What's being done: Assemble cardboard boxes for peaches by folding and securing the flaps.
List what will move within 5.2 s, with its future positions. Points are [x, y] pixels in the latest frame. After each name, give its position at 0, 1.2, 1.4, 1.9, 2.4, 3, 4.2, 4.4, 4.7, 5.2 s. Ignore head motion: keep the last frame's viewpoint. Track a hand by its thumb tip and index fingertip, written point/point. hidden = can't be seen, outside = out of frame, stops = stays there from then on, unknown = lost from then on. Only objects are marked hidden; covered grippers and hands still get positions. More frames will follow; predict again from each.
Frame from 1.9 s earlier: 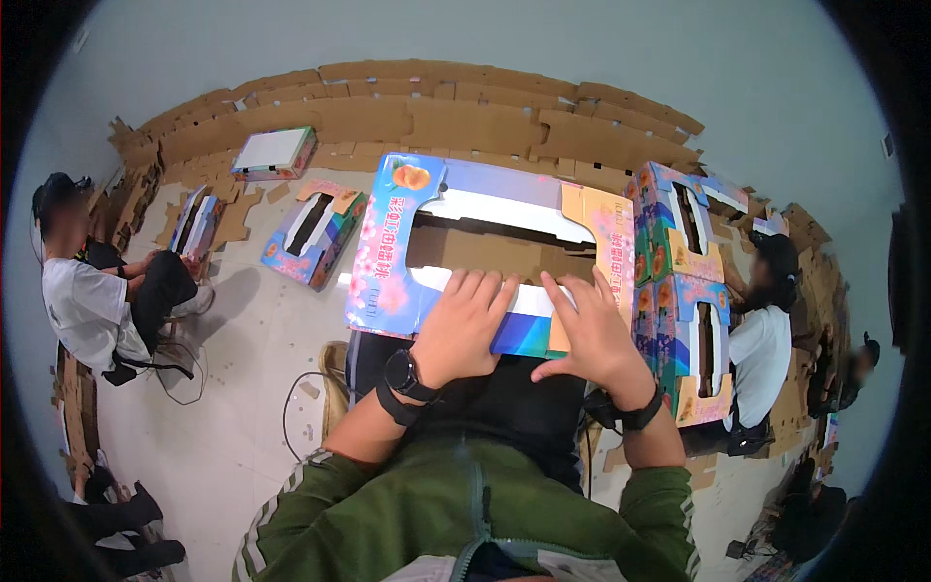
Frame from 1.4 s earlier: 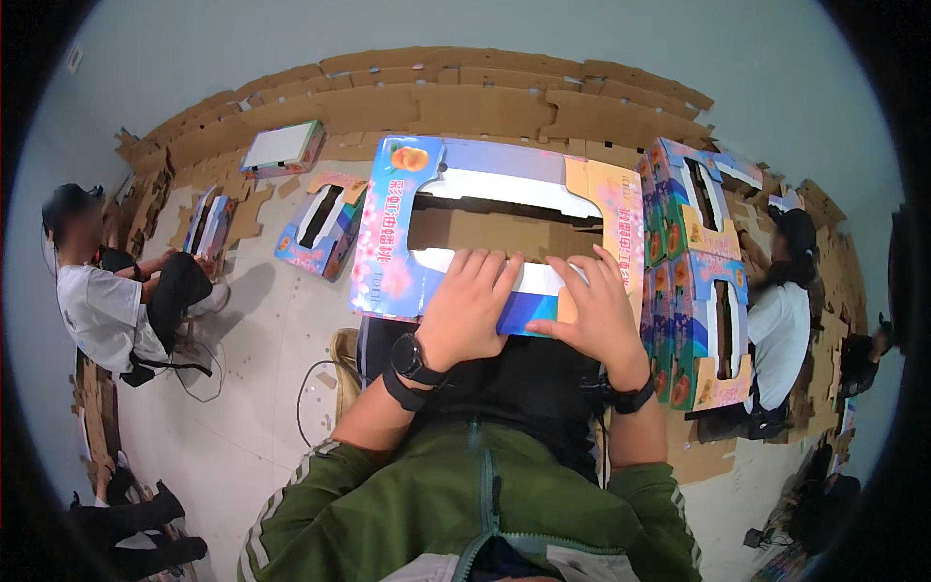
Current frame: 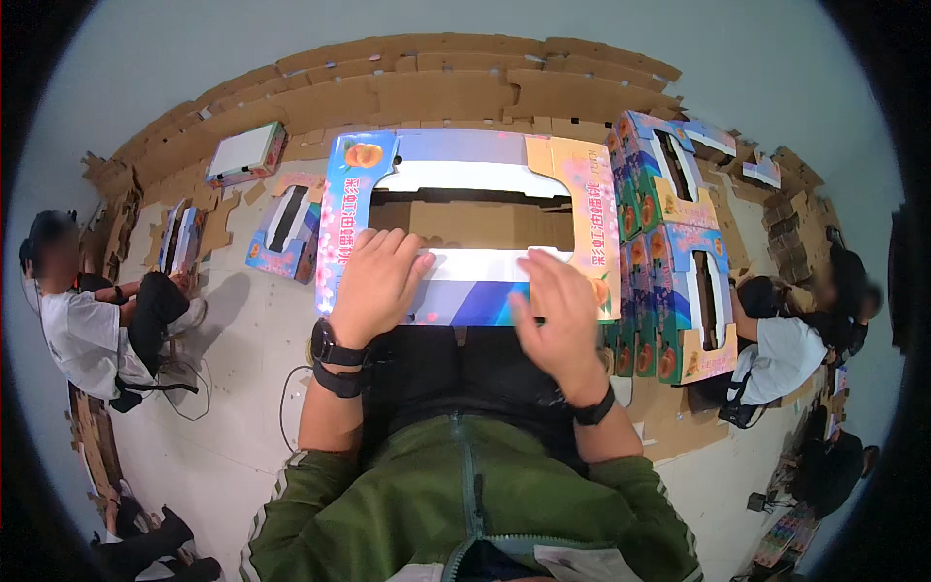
colorful cardboard peach box: [471, 226] [484, 230] [555, 186] [410, 199] [408, 214] [504, 199] [500, 200] [536, 167] [647, 125] [694, 158]
left hand: [428, 259]/[416, 255] [427, 331]/[431, 240] [438, 331]/[423, 220] [330, 298]/[374, 248] [307, 293]/[356, 248] [457, 305]/[465, 228] [413, 273]/[341, 221] [419, 281]/[377, 234] [421, 286]/[380, 237] [425, 295]/[385, 244]
right hand: [509, 295]/[524, 261] [661, 293]/[682, 263] [695, 304]/[714, 274] [559, 284]/[604, 231] [542, 292]/[547, 259] [646, 281]/[643, 273] [534, 314]/[555, 239] [552, 265]/[588, 203] [640, 174]/[677, 148] [677, 169]/[709, 166]

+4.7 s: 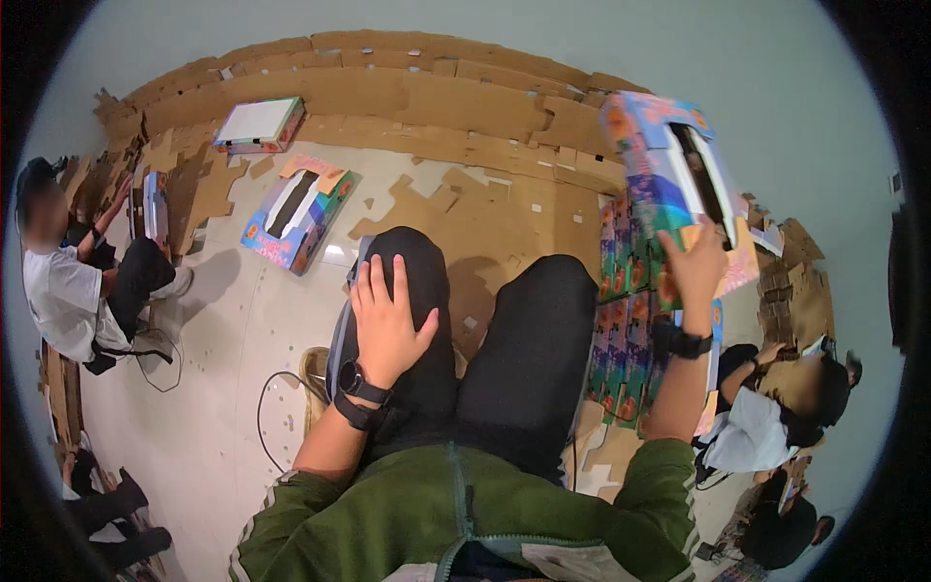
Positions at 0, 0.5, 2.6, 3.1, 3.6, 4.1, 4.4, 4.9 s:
colorful cardboard peach box: [681, 189] [711, 223] [702, 223] stops
colorful cardboard peach box: [298, 212] [298, 212] [293, 225] [322, 193] [495, 260] [493, 321] [492, 306] [501, 293]
left hand: [429, 312]/[397, 256] [432, 321]/[401, 264] [310, 263]/[283, 241] [311, 250]/[292, 205] [404, 362]/[431, 262] [439, 381]/[483, 313] [439, 386]/[479, 314] [443, 402]/[439, 293]
right hand: [663, 235]/[703, 217] [693, 230]/[722, 232] [611, 338]/[617, 330] [679, 342]/[679, 320] [726, 304]/[749, 278] [526, 386]/[542, 340] [495, 380]/[515, 327] [518, 340]/[534, 315]

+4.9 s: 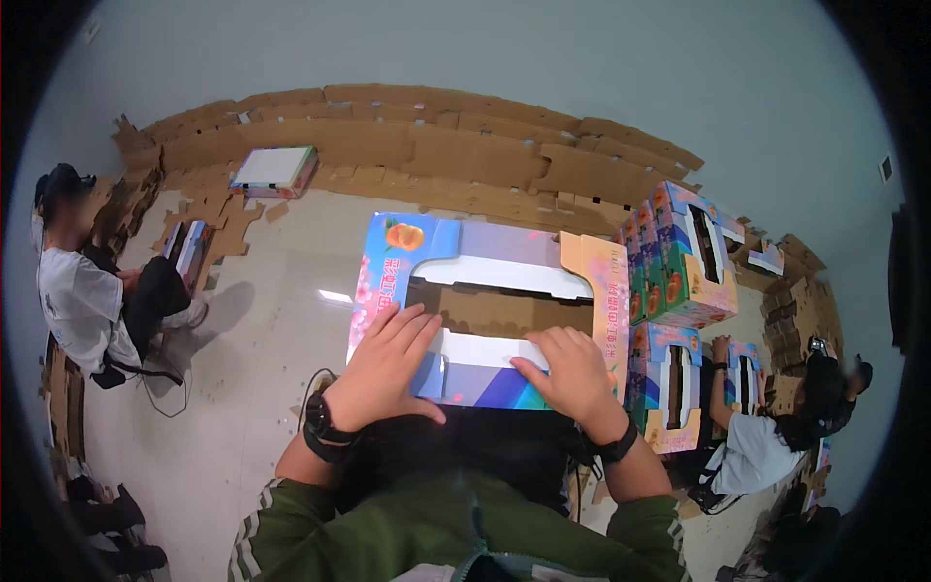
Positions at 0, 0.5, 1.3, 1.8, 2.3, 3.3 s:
left hand: [447, 422]/[442, 321] [453, 415]/[438, 324] [503, 391]/[476, 339] [505, 394]/[474, 346] [501, 385]/[473, 342] [502, 384]/[475, 345]
right hand: [516, 365]/[531, 341] [515, 361]/[530, 342] [535, 374]/[548, 343] [557, 303]/[567, 234] [560, 299]/[560, 237] [457, 288]/[448, 224]

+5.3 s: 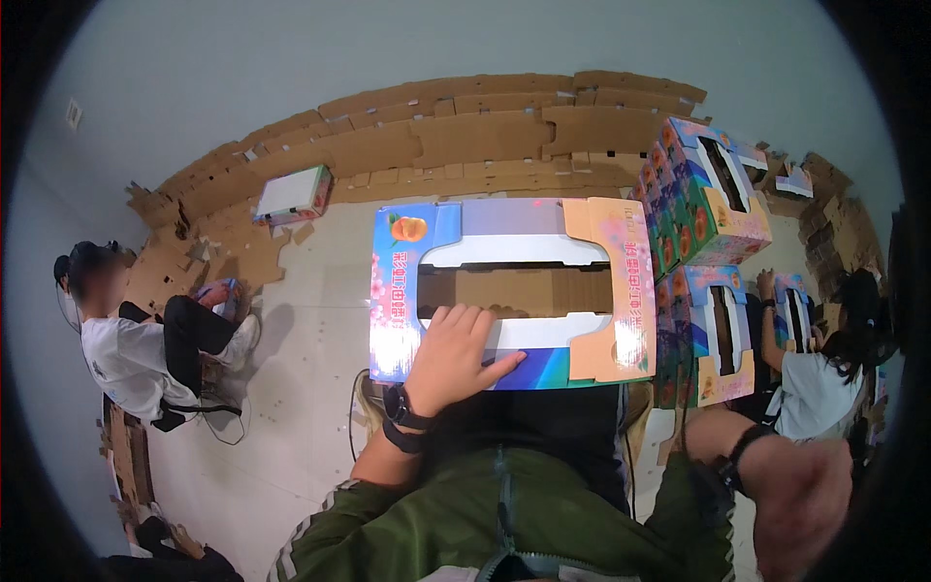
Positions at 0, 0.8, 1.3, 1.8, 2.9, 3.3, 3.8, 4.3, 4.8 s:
left hand: [527, 355]/[494, 328] [428, 307]/[374, 268] [422, 304]/[379, 266] [406, 348]/[390, 298] [493, 385]/[481, 312] [501, 409]/[497, 312] [504, 407]/[499, 310] [506, 394]/[498, 315] [500, 390]/[495, 318]
right hand: [788, 547]/[767, 561] [616, 308]/[653, 251] [628, 301]/[657, 253] [637, 342]/[647, 294] [559, 397]/[582, 310] [556, 386]/[580, 310] [580, 269]/[585, 198] [581, 280]/[575, 213] [526, 278]/[498, 196]

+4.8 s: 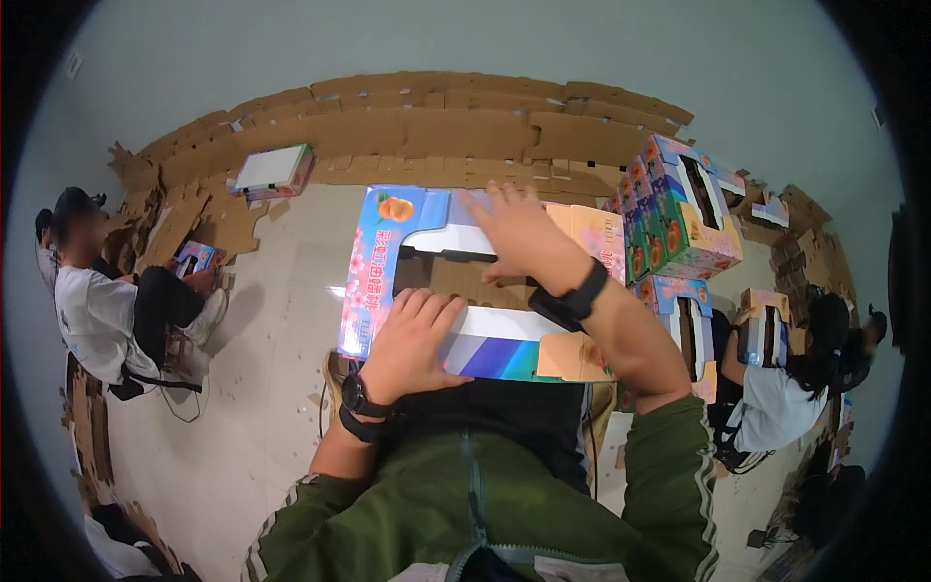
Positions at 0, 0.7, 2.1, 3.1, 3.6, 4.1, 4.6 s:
colorful cardboard peach box: [487, 284] [487, 283] [483, 275] [486, 270] stops
left hand: [466, 375]/[464, 302] [465, 374]/[465, 300] [511, 363]/[476, 294] [498, 323]/[462, 286] [490, 317]/[462, 285] [483, 308]/[458, 275] [473, 361]/[467, 275]
right hand: [497, 266]/[475, 184] [471, 270]/[458, 190] [502, 332]/[511, 291] [552, 301]/[560, 287] [547, 308]/[558, 288] [539, 304]/[551, 285] [516, 326]/[541, 287]

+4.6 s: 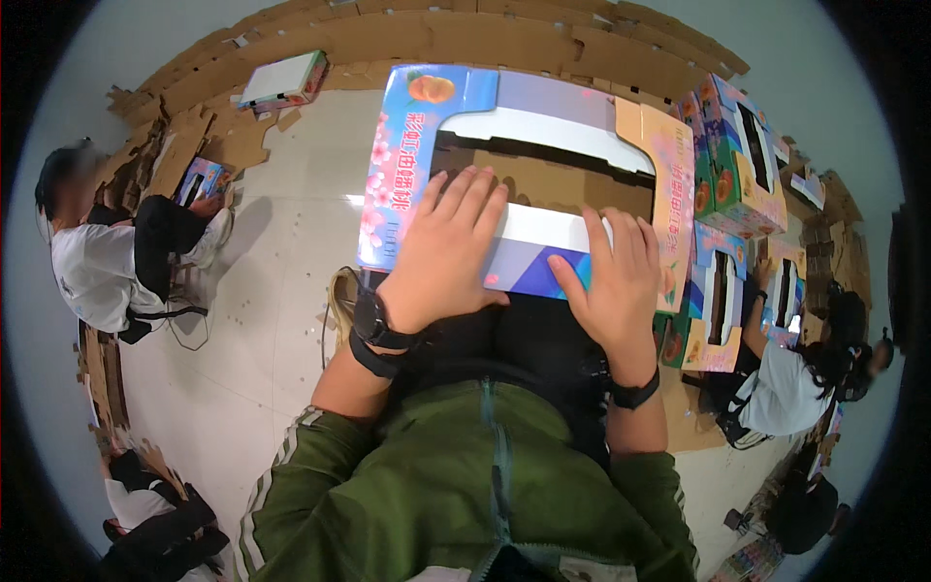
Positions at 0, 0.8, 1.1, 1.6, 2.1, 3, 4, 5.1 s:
colorful cardboard peach box: [535, 186] [533, 186] [536, 187] [539, 183] [535, 190] [538, 188] [539, 178] [778, 225]
left hand: [503, 292]/[504, 190] [521, 298]/[499, 200] [525, 292]/[503, 196] [526, 281]/[500, 199] [530, 305]/[543, 212] [517, 298]/[539, 210] [511, 275]/[539, 201] [482, 255]/[493, 204]
right hand: [557, 256]/[591, 214] [570, 248]/[593, 220] [574, 248]/[597, 219] [581, 257]/[603, 221] [584, 170]/[581, 87] [689, 244]/[707, 205] [645, 307]/[634, 273] [769, 371]/[765, 333]

